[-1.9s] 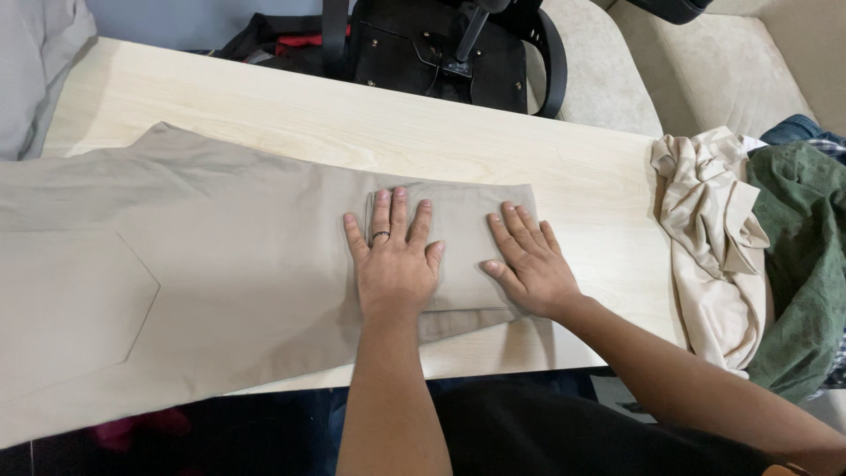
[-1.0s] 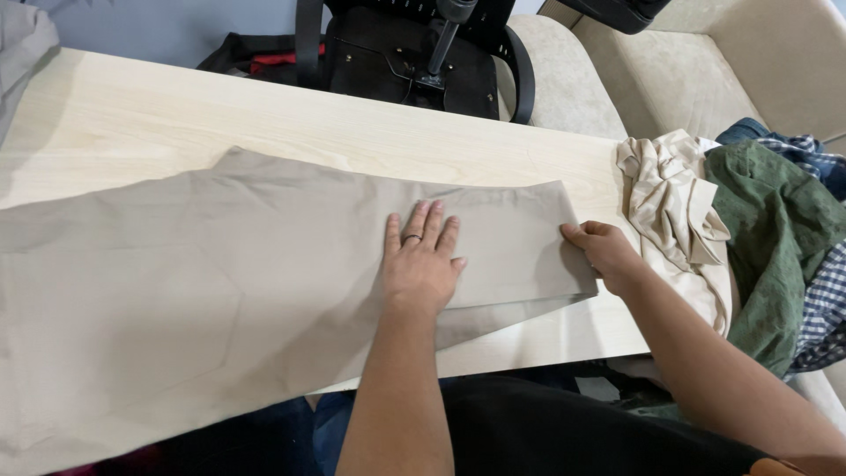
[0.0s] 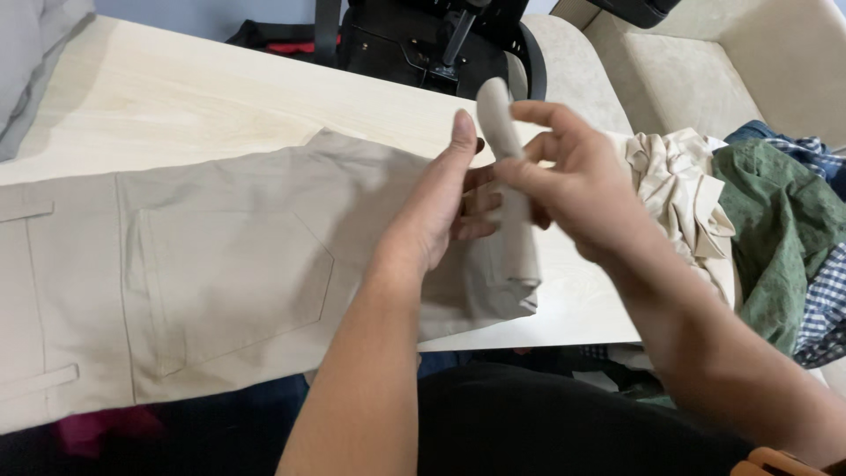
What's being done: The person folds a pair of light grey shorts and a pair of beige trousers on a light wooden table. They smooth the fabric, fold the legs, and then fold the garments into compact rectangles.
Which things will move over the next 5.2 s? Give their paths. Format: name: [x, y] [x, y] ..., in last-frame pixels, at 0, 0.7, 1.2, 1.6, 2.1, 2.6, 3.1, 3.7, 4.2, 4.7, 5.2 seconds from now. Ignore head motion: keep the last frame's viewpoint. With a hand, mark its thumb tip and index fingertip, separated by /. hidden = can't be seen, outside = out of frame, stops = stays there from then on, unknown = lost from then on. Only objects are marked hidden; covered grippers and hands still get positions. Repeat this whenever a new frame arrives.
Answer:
beige trousers: [284, 258] [244, 263] [279, 264] [279, 264] [279, 264] [279, 264] [279, 264] [279, 264] [279, 264] [279, 264] [307, 239]
left hand: [467, 126]/[486, 154] [314, 171]/[312, 167] [402, 211]/[389, 174] [390, 211]/[379, 173] [382, 207]/[376, 170] [387, 206]/[382, 170] [381, 213]/[372, 175] [389, 212]/[384, 175] [407, 219]/[397, 182] [410, 213]/[390, 180] [409, 212]/[383, 176]
right hand: [504, 173]/[507, 121] [422, 228]/[439, 184] [398, 234]/[406, 190] [423, 185]/[443, 151] [402, 230]/[412, 187] [429, 207]/[452, 170] [437, 238]/[452, 197] [403, 225]/[401, 182] [436, 217]/[443, 175] [477, 221]/[493, 185] [501, 217]/[512, 224]

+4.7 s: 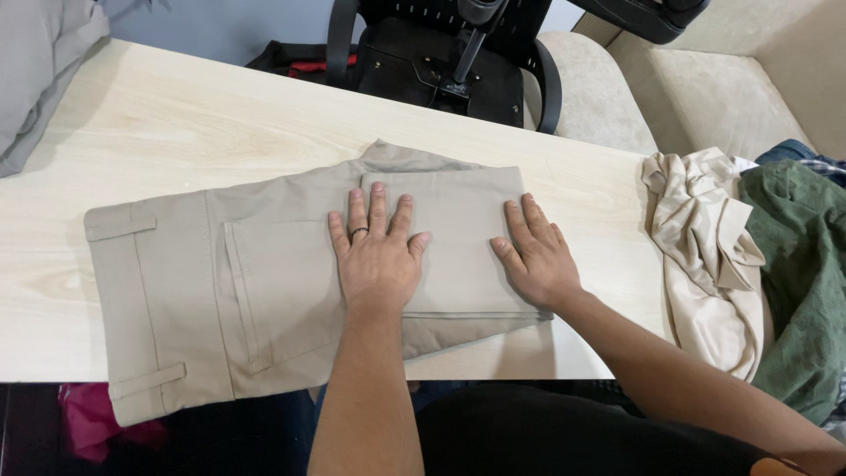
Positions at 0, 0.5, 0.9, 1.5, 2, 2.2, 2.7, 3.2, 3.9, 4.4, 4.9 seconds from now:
beige trousers: [311, 278] [320, 257] [357, 258] [470, 254] [389, 238] [383, 238] [384, 245] [395, 233] stops
left hand: [427, 232]/[406, 198] [426, 230]/[399, 194] [441, 227]/[418, 192] [471, 213]/[451, 205] [339, 249]/[336, 230] [338, 259]/[334, 240] [336, 230]/[330, 228] [335, 220]/[329, 216] [393, 202]/[369, 156] [382, 205]/[365, 168] [378, 201]/[358, 163]
right hand: [494, 240]/[510, 203] [520, 236]/[530, 243] [561, 209]/[570, 212] [588, 168]/[602, 148] [376, 250]/[393, 224] [390, 249]/[405, 199] [396, 255]/[404, 207] [418, 243]/[432, 200] [394, 208]/[395, 170] [447, 166]/[467, 136] [409, 246]/[419, 202]

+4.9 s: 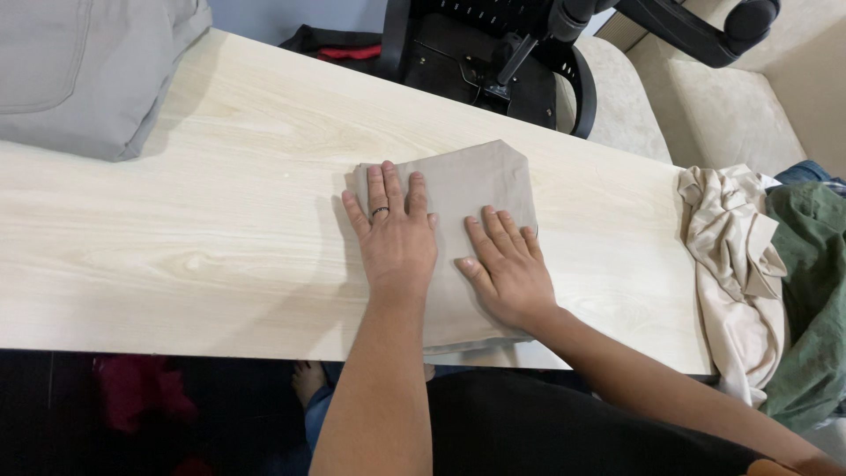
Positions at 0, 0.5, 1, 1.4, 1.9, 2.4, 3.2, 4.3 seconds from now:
beige trousers: [449, 249] [449, 249] [449, 249] [449, 249] [449, 249] [449, 249] [444, 253] [418, 255]
left hand: [434, 215]/[416, 176] [452, 256]/[437, 215] [462, 275]/[446, 237] [463, 254]/[446, 215] [462, 237]/[440, 198] [441, 210]/[424, 178] [392, 231]/[345, 205] [502, 246]/[492, 194]
right hand: [462, 261]/[471, 218] [470, 260]/[480, 221] [514, 271]/[524, 236] [467, 262]/[472, 221] [467, 236]/[474, 198] [479, 193]/[493, 159] [465, 262]/[472, 222] [524, 219]/[533, 201]

